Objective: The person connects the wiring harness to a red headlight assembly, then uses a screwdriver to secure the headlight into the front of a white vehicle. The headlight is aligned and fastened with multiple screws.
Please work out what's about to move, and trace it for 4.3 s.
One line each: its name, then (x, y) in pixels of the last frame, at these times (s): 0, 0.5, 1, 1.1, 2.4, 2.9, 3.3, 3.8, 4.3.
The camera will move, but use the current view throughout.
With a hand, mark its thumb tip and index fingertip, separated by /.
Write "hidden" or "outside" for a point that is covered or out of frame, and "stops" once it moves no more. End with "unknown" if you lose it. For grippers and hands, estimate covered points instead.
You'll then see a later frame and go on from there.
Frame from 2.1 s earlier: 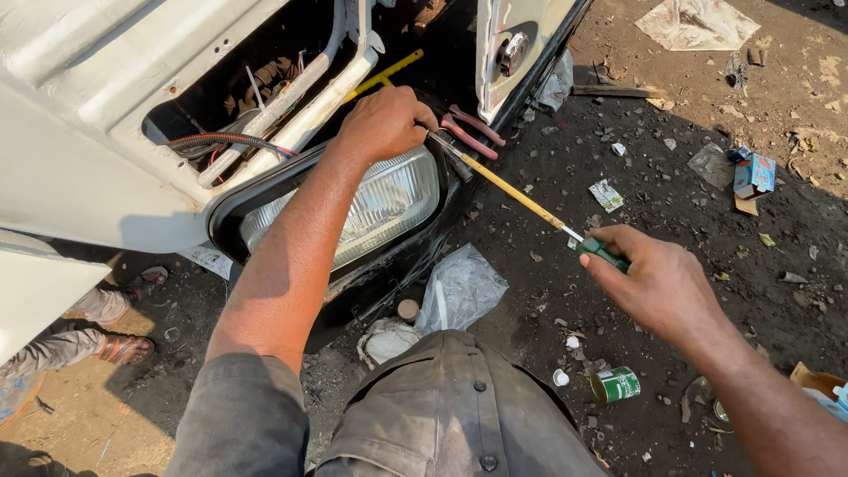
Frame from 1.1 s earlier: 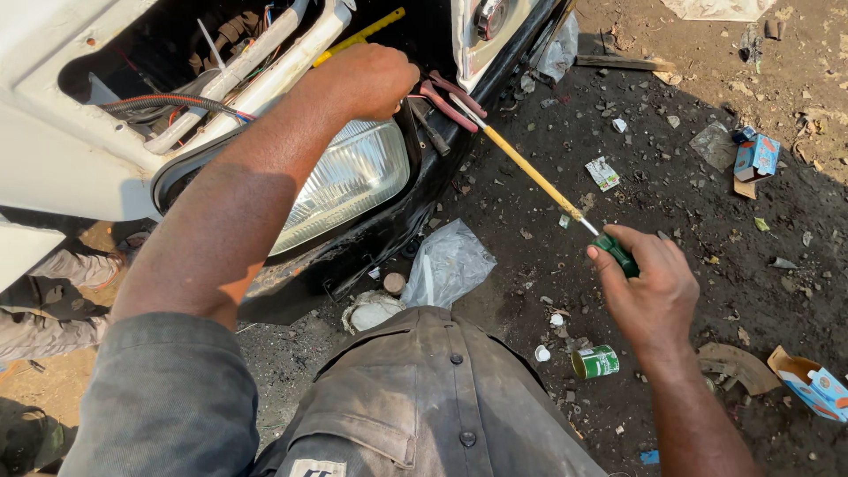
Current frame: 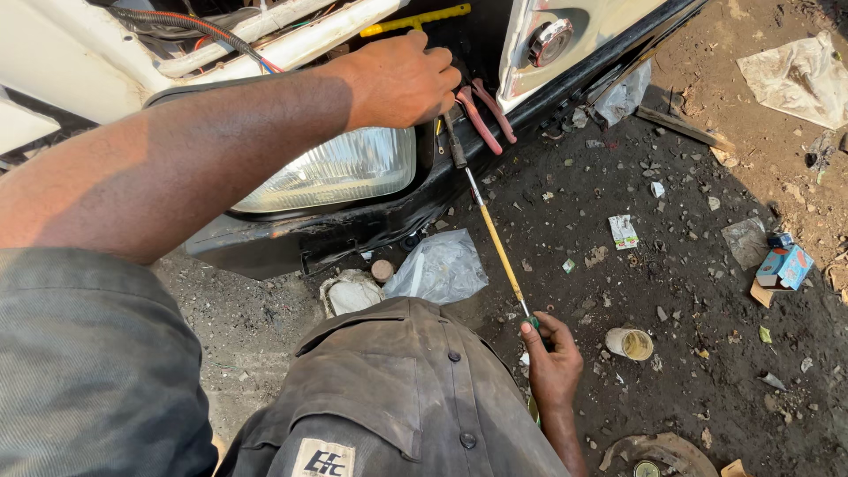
long screwdriver with green handle and yellow shaft: (506, 265) (524, 247) (489, 225) (485, 223) (179, 163) (208, 145) (226, 136) stops
headlight assembly with clear lens and red back: (321, 159) (321, 159) (321, 159) (321, 159) (297, 166) (304, 156) (289, 154) (292, 161) (304, 164)
black rectangular headlight bezel: (292, 148) (292, 148) (292, 148) (292, 148) (288, 159) (271, 147) (239, 144) (238, 150) (246, 150)
left hand: (415, 101)/(425, 88) (429, 136)/(426, 125) (399, 153)/(398, 139) (410, 143)/(407, 135) (205, 183)/(166, 161) (253, 180)/(199, 160) (262, 175)/(201, 125) (260, 165)/(203, 134) (259, 161)/(204, 142)
right hand: (526, 331)/(537, 319) (525, 325)/(529, 307) (486, 287)/(489, 270) (485, 289)/(488, 273) (404, 167)/(445, 101) (409, 151)/(442, 110) (366, 152)/(354, 66) (357, 148)/(357, 85) (361, 146)/(372, 96)

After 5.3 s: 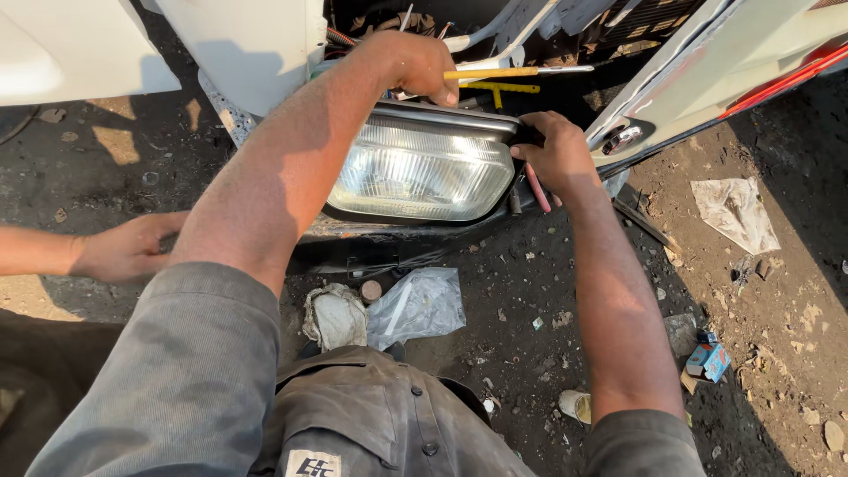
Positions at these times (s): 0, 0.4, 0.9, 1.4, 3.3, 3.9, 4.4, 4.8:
long screwdriver with green handle and yellow shaft: (457, 74) (446, 103) (390, 40) (419, 84) (485, 108) (590, 171) (558, 232) (534, 197)
headlight assembly with clear lens and red back: (413, 170) (404, 183) (436, 181) (451, 159) (507, 158) (512, 176) (453, 179) (430, 205)
black rectangular headlight bezel: (411, 162) (402, 174) (445, 179) (439, 176) hidden hidden hidden hidden
left hand: (446, 111)/(451, 102) (445, 128)/(432, 122) (393, 92)/(380, 88) (415, 116)/(409, 84) (489, 128)/(482, 94) (586, 213)/(588, 221) (464, 158)/(465, 110) (443, 207)/(439, 177)
right hand: (514, 155)/(523, 118) (475, 158)/(510, 122) (468, 162)/(511, 140) (490, 201)/(506, 175) outside (600, 324)/(609, 250) (523, 298)/(533, 300) (490, 272)/(494, 263)

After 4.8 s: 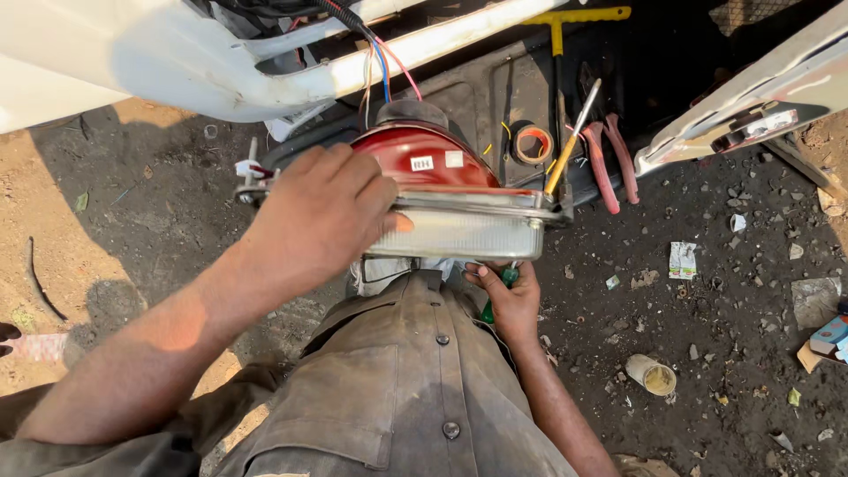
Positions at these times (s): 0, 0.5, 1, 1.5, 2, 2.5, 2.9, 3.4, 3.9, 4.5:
long screwdriver with green handle and yellow shaft: (550, 186) (546, 216) (500, 203) (555, 91) (491, 30) hidden hidden hidden (464, 77) (511, 11)
headlight assembly with clear lens and red back: (413, 199) (419, 247) (355, 271) (381, 172) (361, 134) (366, 132) (357, 137) (359, 103) outside outside
left hand: (393, 226)/(384, 192) (304, 240)/(249, 186) (212, 282)/(217, 276) (228, 229)/(226, 217) (240, 186)/(238, 178) (209, 154)/(219, 139) (185, 141)/(208, 151) (272, 143)/(159, 65) outside (374, 1)/(392, 42)
right hand: (487, 271)/(495, 261) (494, 255)/(486, 239) (472, 276)/(472, 254) (475, 147)/(457, 132) (449, 85)/(433, 74) (444, 89)/(427, 81) (440, 100)/(422, 94) (446, 84)/(427, 76) (477, 37)/(463, 32) (473, 14)/(460, 7)

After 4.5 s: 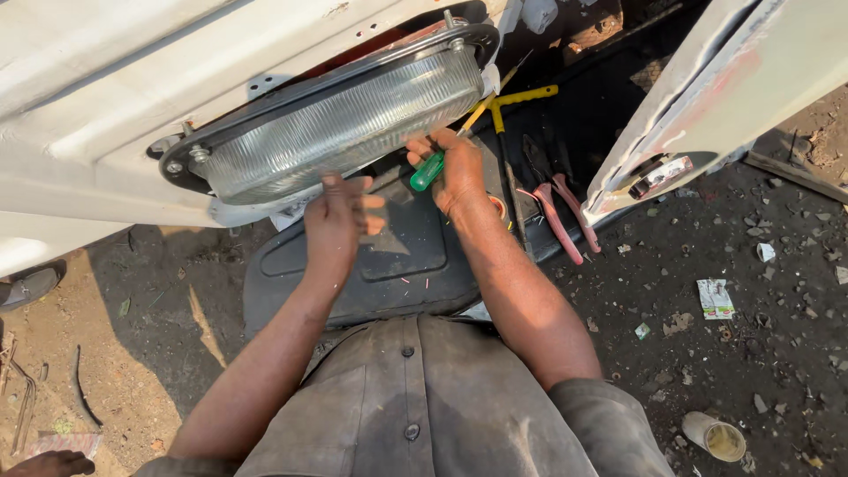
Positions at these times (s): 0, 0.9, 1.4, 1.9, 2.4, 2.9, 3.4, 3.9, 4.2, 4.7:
long screwdriver with green handle and yellow shaft: (470, 122) (478, 231) (477, 231) (482, 229) (485, 233) (479, 229) (484, 226) (482, 235) (472, 229) (473, 230)
headlight assembly with clear lens and red back: (338, 122) (302, 142) (279, 129) (291, 127) (294, 131) (293, 124) stops
left hand: (334, 171)/(365, 186) (432, 151)/(424, 136) (417, 146)/(416, 133) (428, 144)/(420, 128) (421, 139)/(415, 131) (425, 138)/(409, 124) (443, 148)/(420, 122) (442, 136)/(432, 112) (436, 131)/(431, 106) (431, 124)/(427, 108)
right hand: (436, 135)/(425, 131) (502, 305)/(516, 277) (509, 305)/(527, 287) (506, 297)/(525, 280) (526, 306)/(532, 285) (520, 298)/(529, 275) (522, 291)/(527, 267) (499, 296)/(503, 271) (490, 298)/(500, 272) (505, 291)/(488, 272)

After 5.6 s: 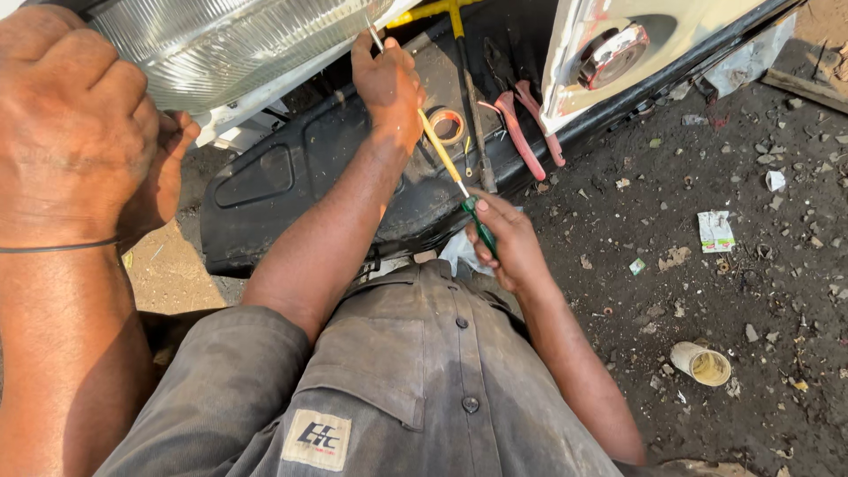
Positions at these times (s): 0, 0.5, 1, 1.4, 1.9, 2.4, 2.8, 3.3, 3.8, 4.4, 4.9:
long screwdriver with green handle and yellow shaft: (439, 147) (431, 142) (436, 146) (426, 139) (427, 135) (421, 140) (423, 141) (416, 140) (413, 149) (414, 150) (402, 136)
left hand: (395, 40)/(369, 21) (387, 40)/(368, 27) (389, 44)/(361, 29) (381, 40)/(359, 24) (379, 34)/(345, 17) (382, 43)/(344, 29) (385, 47)/(391, 57) (375, 48)/(381, 56) (374, 48)/(392, 64) (380, 54)/(390, 60) (383, 84)/(392, 81)
right hand: (482, 205)/(464, 192) (477, 214)/(479, 182) (478, 209)/(477, 182) (472, 199)/(453, 186) (469, 203)/(466, 178) (465, 218)/(467, 181) (460, 213)/(461, 185) (457, 202)/(435, 190) (454, 210)/(453, 187) (455, 197)/(434, 189) (451, 190)/(442, 176)

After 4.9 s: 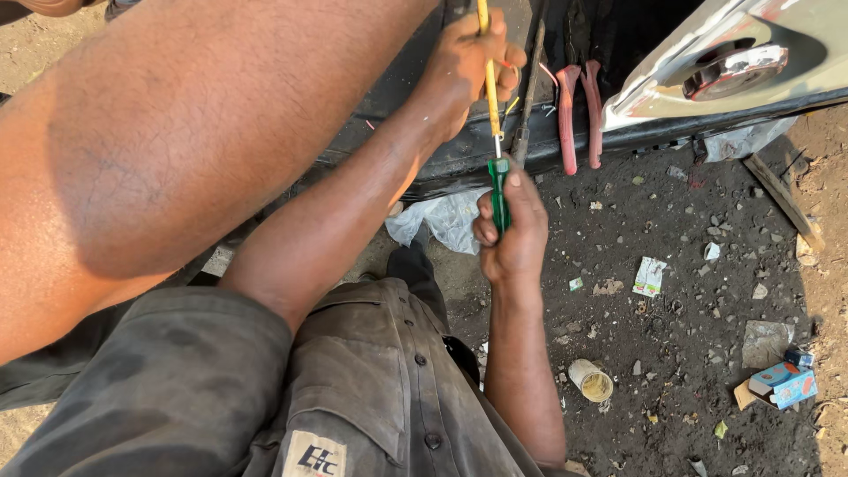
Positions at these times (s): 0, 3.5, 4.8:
long screwdriver with green handle and yellow shaft: (492, 93) (356, 57) (359, 46)
left hand: (503, 23)/(506, 22) (377, 143)/(362, 129) (385, 150)/(349, 128)

